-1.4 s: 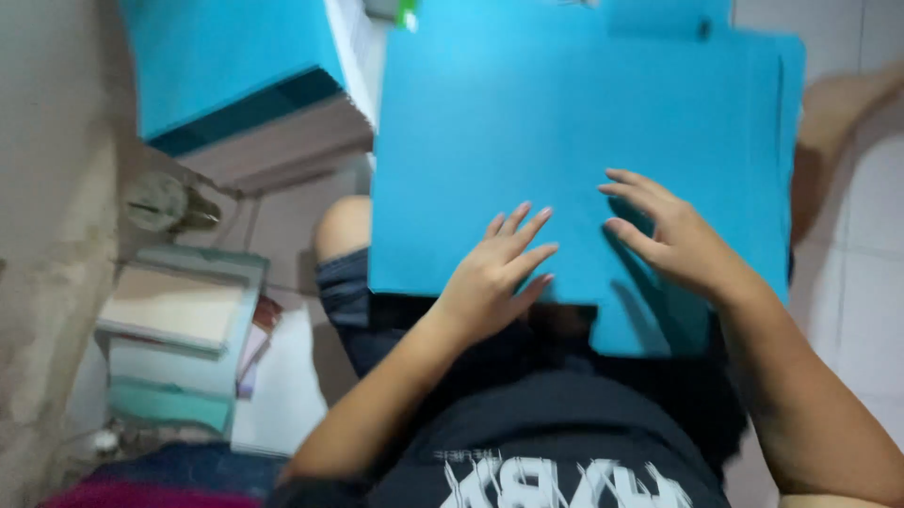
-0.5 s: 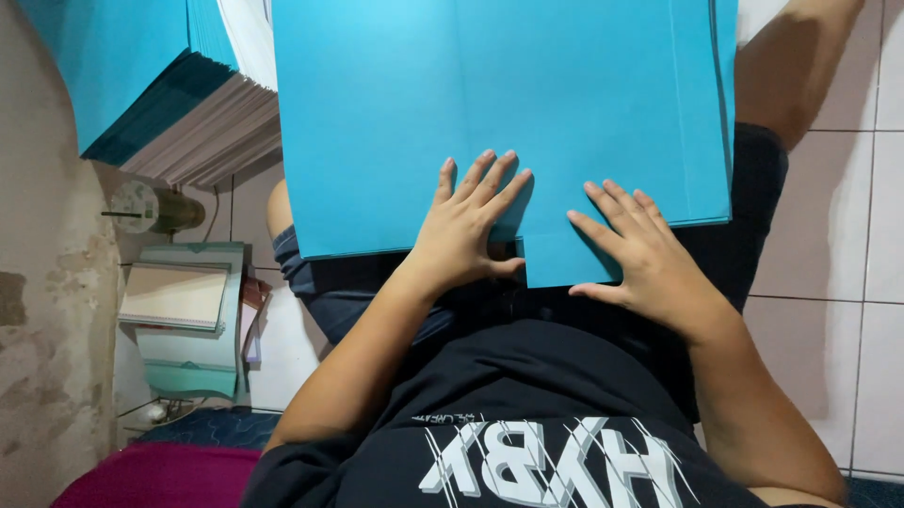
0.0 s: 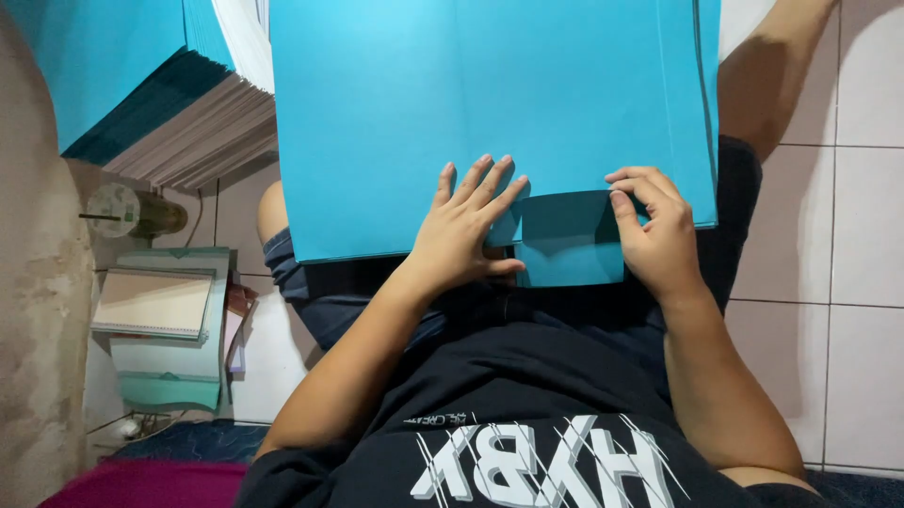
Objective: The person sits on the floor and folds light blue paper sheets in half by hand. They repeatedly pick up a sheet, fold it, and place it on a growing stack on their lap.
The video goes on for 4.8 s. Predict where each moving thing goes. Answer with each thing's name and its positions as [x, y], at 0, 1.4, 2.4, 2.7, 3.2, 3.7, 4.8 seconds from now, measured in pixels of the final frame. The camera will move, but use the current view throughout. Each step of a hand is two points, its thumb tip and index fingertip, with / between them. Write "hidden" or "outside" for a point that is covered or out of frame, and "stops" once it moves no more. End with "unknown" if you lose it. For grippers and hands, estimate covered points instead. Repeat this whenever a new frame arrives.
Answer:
light blue paper folder sheet: [487, 113] [480, 98] [480, 93] [443, 66] [397, 81] [375, 94] [383, 93]
left hand: [520, 271]/[525, 178] [541, 241]/[532, 178] [522, 211]/[548, 183] [504, 175]/[512, 169] [484, 205]/[494, 163] [513, 218]/[531, 182] [515, 225]/[536, 187]
right hand: [608, 193]/[606, 196] [560, 170]/[593, 113] [590, 207]/[565, 172] [548, 198]/[527, 170] [537, 208]/[533, 162] [563, 202]/[584, 144] [541, 135]/[556, 80]

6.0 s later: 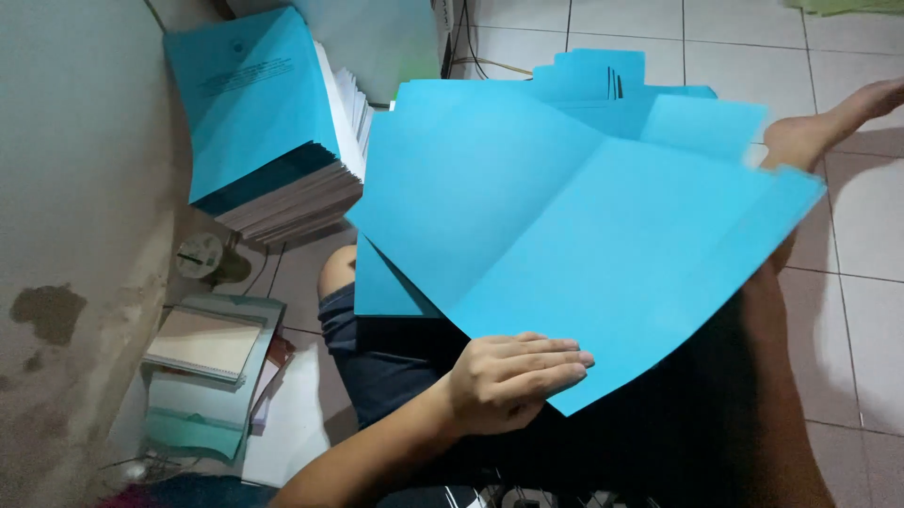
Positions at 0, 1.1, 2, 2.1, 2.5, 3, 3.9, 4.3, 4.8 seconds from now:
light blue paper folder sheet: [565, 233] [534, 205] [537, 217] [537, 212] [536, 221] stops
left hand: [546, 373]/[581, 366] [552, 294]/[533, 240] [484, 213]/[475, 175] [481, 210]/[463, 172] [485, 204]/[451, 174] [493, 224]/[480, 180] [517, 199]/[501, 162] [470, 211]/[452, 177] [482, 329]/[481, 261]
right hand: [726, 260]/[728, 241] [615, 202]/[629, 169] [501, 191]/[506, 151] [534, 167]/[550, 128] [612, 220]/[627, 179] [492, 200]/[493, 160] [542, 175]/[555, 142] [572, 173]/[588, 137] [617, 232]/[648, 200]

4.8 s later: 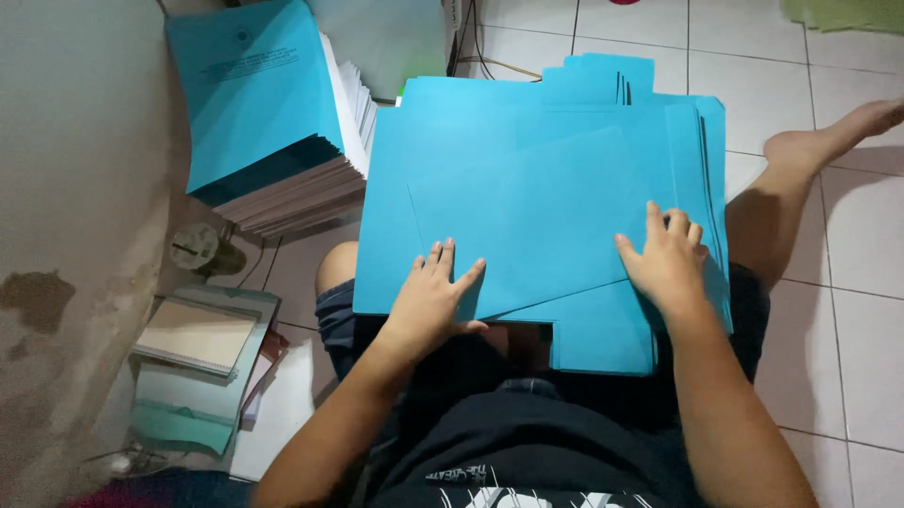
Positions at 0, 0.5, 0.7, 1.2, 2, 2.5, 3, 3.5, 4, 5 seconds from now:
light blue paper folder sheet: [540, 226] [617, 145] [569, 157] [413, 204] [206, 100] [209, 107] [239, 119] [314, 126] stops
left hand: [481, 331]/[483, 263] [458, 276]/[466, 271] [419, 263]/[451, 244] [380, 276]/[381, 262] [228, 167]/[193, 155] [223, 169]/[190, 161] [240, 171]/[195, 158] [564, 354]/[584, 275] [546, 354]/[591, 272] [551, 353]/[586, 276]
right hand: [618, 239]/[650, 209] [711, 210]/[674, 184] [648, 212]/[644, 198] [527, 277]/[527, 246] [316, 111]/[321, 87] [294, 118]/[320, 94] [316, 127]/[329, 93] [613, 316]/[606, 277] [610, 381]/[607, 303] [601, 379]/[597, 300]

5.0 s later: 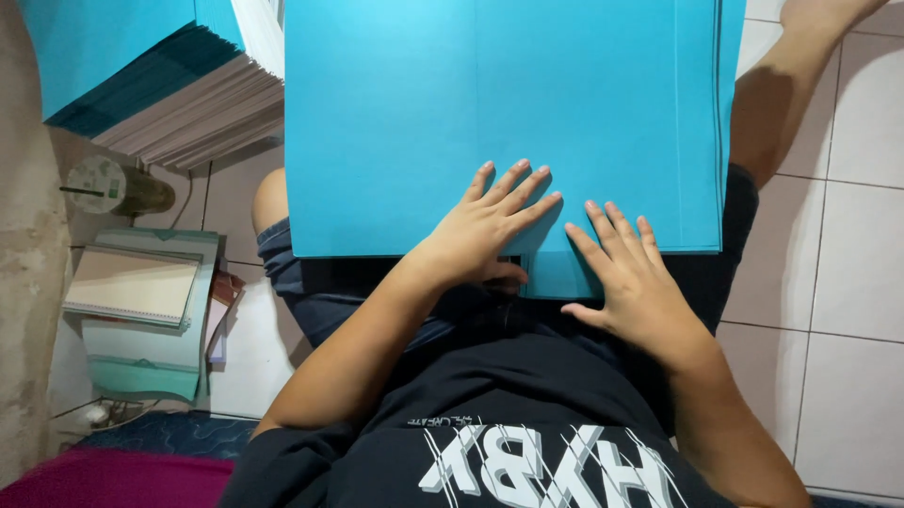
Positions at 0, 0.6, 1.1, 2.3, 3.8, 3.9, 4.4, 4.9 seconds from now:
light blue paper folder sheet: [501, 116] [502, 117] [501, 110] [506, 105] [381, 88] [381, 86] [382, 89] [374, 91]
left hand: [518, 284]/[557, 197] [531, 267]/[546, 177] [527, 234]/[551, 208] [522, 226]/[548, 197] [510, 236]/[542, 199] [510, 234]/[543, 197] [516, 242]/[543, 194] [520, 204]/[533, 201]
right hand: [571, 309]/[568, 225] [608, 216]/[616, 216] [549, 220]/[572, 167] [697, 207]/[730, 172] [539, 74]/[561, 22] [537, 110]/[558, 55] [541, 0]/outside [589, 124]/[597, 77]

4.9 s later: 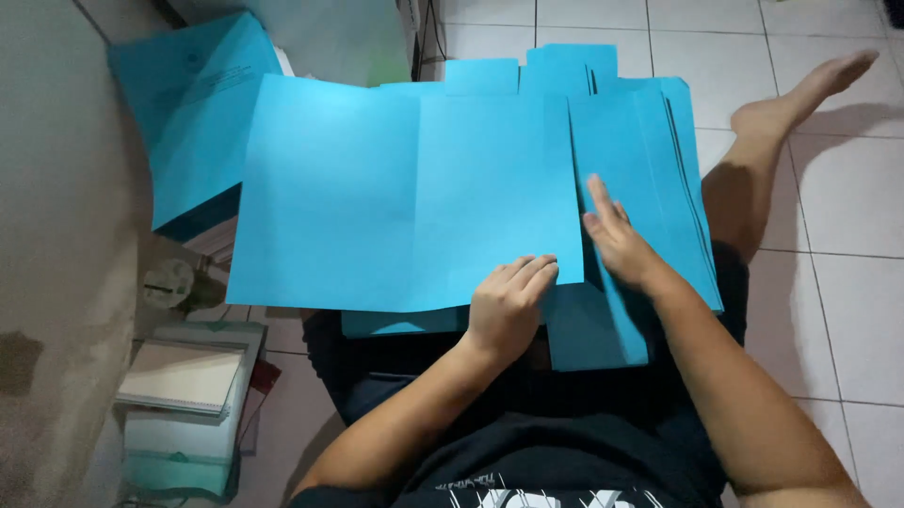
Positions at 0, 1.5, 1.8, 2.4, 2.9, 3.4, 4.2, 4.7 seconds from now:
light blue paper folder sheet: [417, 198] [519, 211] [519, 212] [523, 206] [521, 211] [523, 209] [513, 209] [509, 211]
left hand: [544, 278]/[554, 275] [479, 225]/[458, 189] [460, 207]/[431, 171] [449, 200]/[403, 170] [458, 207]/[426, 165] [446, 200]/[397, 170] [438, 201]/[394, 176] [507, 294]/[479, 244]
right hand: [590, 214]/[592, 179] [495, 245]/[484, 206] [483, 183]/[485, 145] [584, 190]/[592, 145] [456, 195]/[442, 158] [586, 189]/[597, 144] [520, 152]/[529, 113] [587, 196]/[600, 152]

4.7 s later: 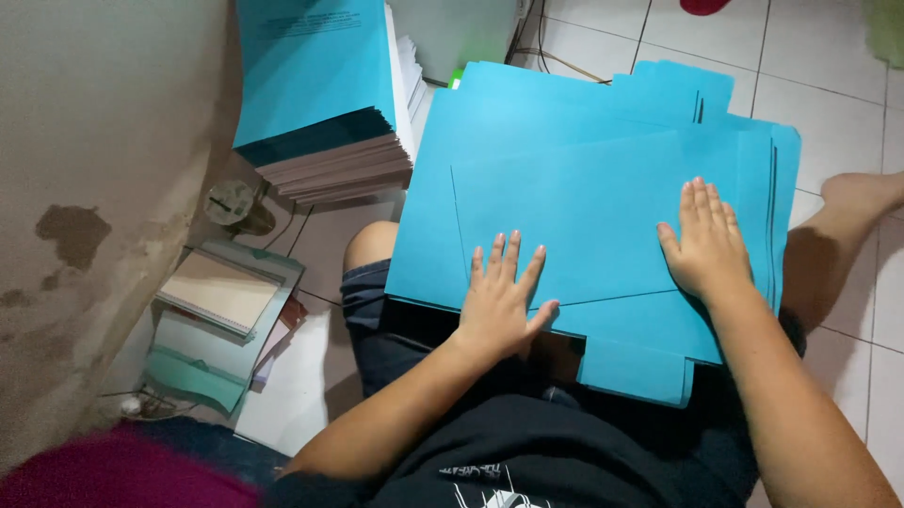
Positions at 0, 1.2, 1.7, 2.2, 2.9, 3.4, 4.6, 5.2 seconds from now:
light blue paper folder sheet: [579, 219] [579, 220] [582, 222] [688, 188] [514, 190] [271, 42] [289, 67] [334, 95]
left hand: [557, 300]/[542, 243] [539, 265]/[531, 214] [538, 316]/[533, 248] [485, 269]/[510, 242] [460, 262]/[449, 235] [253, 105]/[219, 74] [275, 130]/[237, 108] [590, 296]/[599, 285]
right hand: [663, 224]/[689, 183] [655, 214]/[684, 180] [701, 228]/[727, 219] [757, 240]/[775, 203] [614, 256]/[635, 219] [383, 56]/[372, 41] [353, 96]/[381, 69] [606, 255]/[598, 215]

